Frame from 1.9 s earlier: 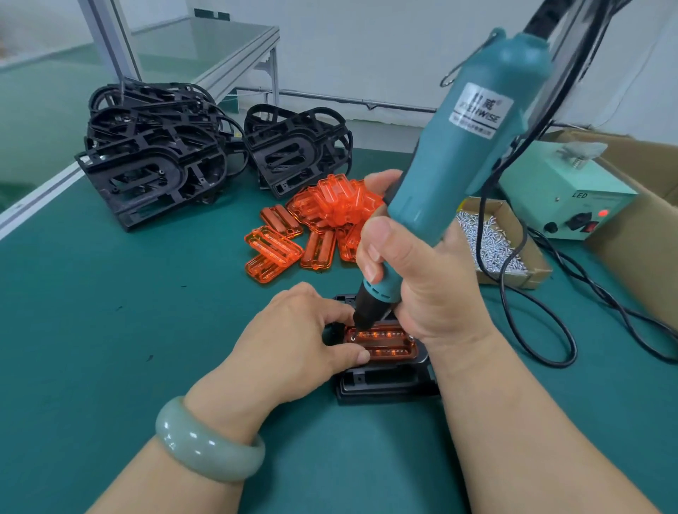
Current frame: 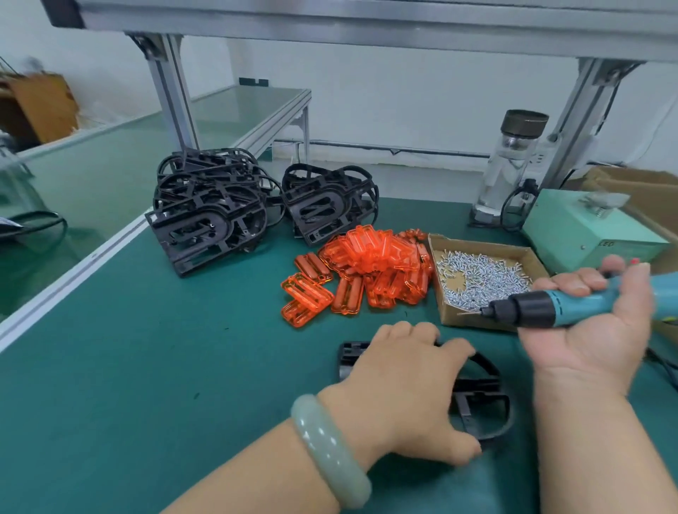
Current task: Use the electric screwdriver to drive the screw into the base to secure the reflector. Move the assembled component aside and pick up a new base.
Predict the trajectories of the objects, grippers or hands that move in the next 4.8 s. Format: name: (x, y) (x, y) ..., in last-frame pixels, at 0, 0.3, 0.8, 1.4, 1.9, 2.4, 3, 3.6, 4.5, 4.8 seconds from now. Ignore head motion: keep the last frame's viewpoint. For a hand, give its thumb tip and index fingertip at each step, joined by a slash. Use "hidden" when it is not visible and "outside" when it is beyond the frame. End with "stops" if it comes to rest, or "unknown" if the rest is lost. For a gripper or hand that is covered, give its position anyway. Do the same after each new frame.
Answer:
teal electric screwdriver: (604, 302) (591, 300) (560, 297) (550, 298) (540, 290) (551, 291) (589, 294) (593, 295) (576, 295) (574, 296)
black plastic base with orange reflector: (426, 390) (256, 353) (142, 325) (133, 322) stops
black plastic base: (207, 229) (207, 229) (207, 229) (207, 229) (216, 220) (258, 219) (391, 358) (401, 371) stops
orange reflector: (307, 293) (307, 293) (307, 293) (307, 293) (307, 293) (307, 293) (307, 293) (307, 293) (327, 270) (374, 291)
left hand: (474, 435)/(471, 336) (291, 384)/(319, 301) (139, 357)/(216, 298) (221, 253)/(199, 201) (222, 262)/(200, 194) (274, 270)/(240, 177) (384, 404)/(394, 278) (392, 424)/(407, 303) (320, 269)/(332, 268) (358, 306)/(378, 295)
right hand: (629, 269)/(601, 270) (609, 259)/(589, 265) (565, 261)/(550, 267) (556, 257)/(544, 263) (545, 254)/(531, 257) (556, 253)/(541, 256) (604, 256)/(583, 257) (608, 258)/(586, 258) (588, 258)/(566, 256) (587, 259)/(565, 257)

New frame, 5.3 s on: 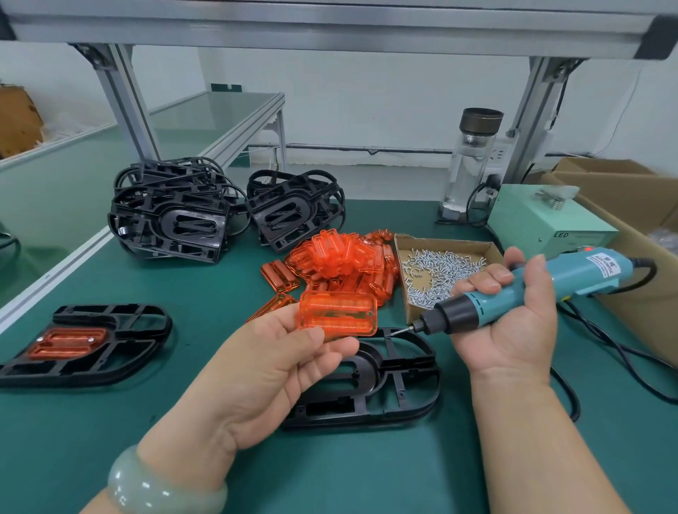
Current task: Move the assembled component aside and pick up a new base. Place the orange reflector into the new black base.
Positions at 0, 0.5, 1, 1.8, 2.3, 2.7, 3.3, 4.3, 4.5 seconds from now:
orange reflector: (338, 314) (308, 329) (323, 334) (332, 368) (332, 374) (335, 374) (337, 374) (345, 375) (345, 375)
left hand: (325, 332)/(344, 316) (300, 305)/(321, 278) (311, 317)/(337, 303) (339, 345)/(336, 356) (339, 346)/(339, 349) (329, 353)/(329, 356) (345, 345)/(341, 359) (440, 270)/(437, 276) (409, 242)/(422, 242)
right hand: (530, 254)/(511, 253) (529, 254)/(511, 252) (529, 255)/(510, 254) (524, 253)/(506, 253) (527, 254)/(508, 254) (533, 253)/(509, 253) (536, 253)/(515, 252) (556, 252)/(531, 252) (551, 251)/(528, 252)

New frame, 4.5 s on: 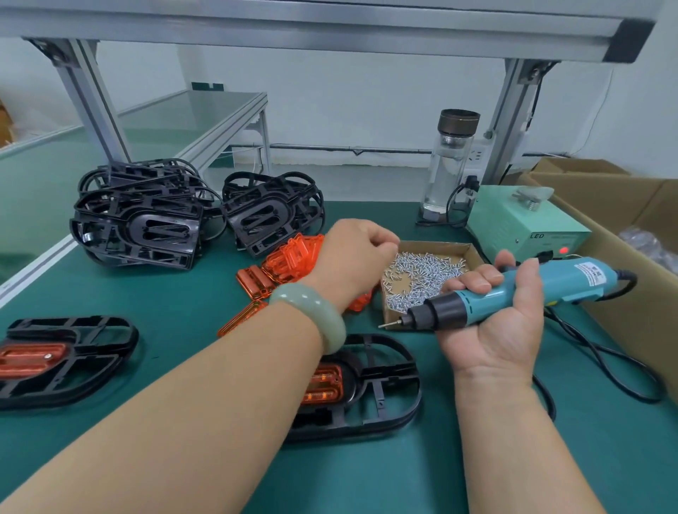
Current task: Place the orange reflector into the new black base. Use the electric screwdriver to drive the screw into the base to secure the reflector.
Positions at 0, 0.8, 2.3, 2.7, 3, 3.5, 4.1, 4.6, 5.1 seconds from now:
teal electric screwdriver: (509, 297) (476, 301) (476, 287) (457, 266) (445, 259) (412, 244) (405, 240) (397, 243) (398, 244)
small silver screw: hidden (340, 322) (348, 350) (355, 367) (348, 372) (341, 378) stops
left hand: (386, 246)/(399, 245) (325, 318)/(334, 322) (322, 370)/(330, 367) (326, 372)/(334, 364) stops
right hand: (525, 254)/(503, 256) (497, 256)/(474, 262) (459, 248)/(452, 264) (422, 238)/(425, 248) (404, 244)/(407, 244) (355, 249)/(362, 237) (353, 257)/(355, 242) (341, 268)/(349, 258) (341, 267)/(348, 257)

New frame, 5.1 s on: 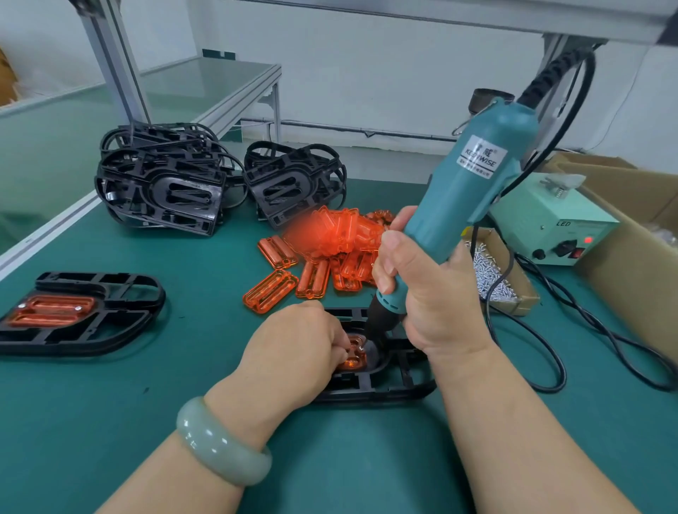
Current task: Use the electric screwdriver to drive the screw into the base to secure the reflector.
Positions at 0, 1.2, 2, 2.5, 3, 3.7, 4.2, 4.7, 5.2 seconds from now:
teal electric screwdriver: (443, 214) (473, 232) (510, 235) (557, 255) (581, 258) (588, 260) (582, 258) (546, 265) (517, 271)
left hand: (348, 338)/(357, 333) (354, 338)/(359, 331) (352, 339)/(355, 336) (398, 245)/(411, 239) (435, 276)/(451, 285) (451, 260)/(448, 262) (443, 238)/(446, 251) (371, 274)/(379, 256) (368, 297)/(387, 296)
right hand: (381, 235)/(390, 225) (411, 240)/(416, 217) (472, 214)/(448, 208) (563, 220)/(535, 214) (591, 220)/(566, 216) (599, 221)/(576, 219) (595, 222)/(568, 219) (563, 224)/(539, 229) (548, 226)/(518, 231)

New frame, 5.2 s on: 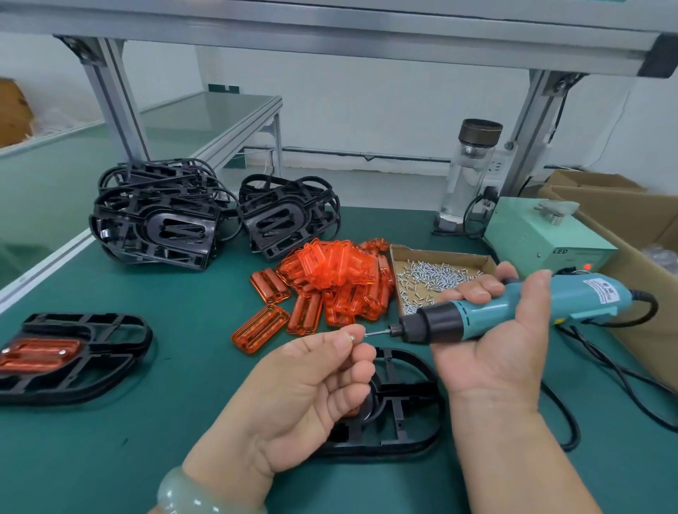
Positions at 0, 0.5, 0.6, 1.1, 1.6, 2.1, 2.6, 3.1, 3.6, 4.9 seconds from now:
teal electric screwdriver: (511, 309) (513, 306) (515, 306) (520, 303) (517, 302) (504, 301) (445, 290) (417, 276) (407, 271) (330, 244)
small silver screw: (358, 336) (358, 341) (358, 340) (365, 340) (368, 336) (352, 350) (312, 375) (304, 385) (302, 389) (295, 393)
left hand: (354, 341)/(373, 341) (358, 344)/(374, 345) (357, 345)/(371, 340) (359, 337)/(367, 340) (362, 332)/(376, 334) (296, 380)/(304, 367) (308, 413)/(309, 380) (309, 410)/(309, 378) (309, 411)/(309, 377) (317, 407)/(297, 394)
right hand: (539, 263)/(509, 268) (535, 261)/(507, 265) (536, 261)/(508, 265) (532, 260)/(505, 262) (528, 260)/(503, 263) (503, 262)/(483, 260) (420, 254)/(410, 263) (376, 256)/(371, 256) (360, 259)/(359, 258) (273, 275)/(276, 258)

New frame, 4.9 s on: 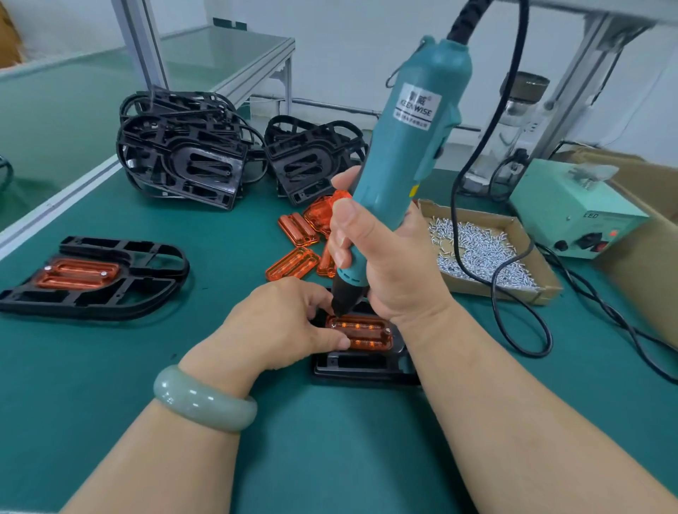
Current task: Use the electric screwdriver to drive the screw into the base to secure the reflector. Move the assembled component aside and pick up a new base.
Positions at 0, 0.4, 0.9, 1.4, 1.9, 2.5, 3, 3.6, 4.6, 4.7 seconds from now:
teal electric screwdriver: (392, 175) (393, 179) (380, 175) (454, 164) (538, 265) (566, 272) (553, 274) (530, 272) (503, 268) (495, 267)
black plastic base: (381, 339) (381, 339) (381, 339) (381, 339) (381, 339) (392, 338) (288, 327) (146, 232) (96, 233) (96, 233)
orange reflector: (359, 333) (359, 333) (359, 333) (359, 333) (359, 333) (296, 328) (226, 323) (82, 216) (75, 244) (75, 246)
left hand: (352, 338)/(337, 324) (354, 337)/(352, 321) (351, 337)/(336, 327) (352, 337)/(347, 313) (348, 323)/(352, 307) (435, 381)/(439, 320) (344, 347)/(357, 318) (196, 289)/(214, 232) (267, 196)/(271, 166) (298, 179)/(294, 150)
right hand: (331, 202)/(335, 186) (329, 209)/(341, 201) (316, 215)/(330, 204) (391, 170)/(399, 161) (550, 223)/(531, 221) (600, 235)/(571, 231) (614, 238)/(558, 233) (550, 236)/(527, 237) (524, 232)/(500, 229) (511, 231)/(491, 229)

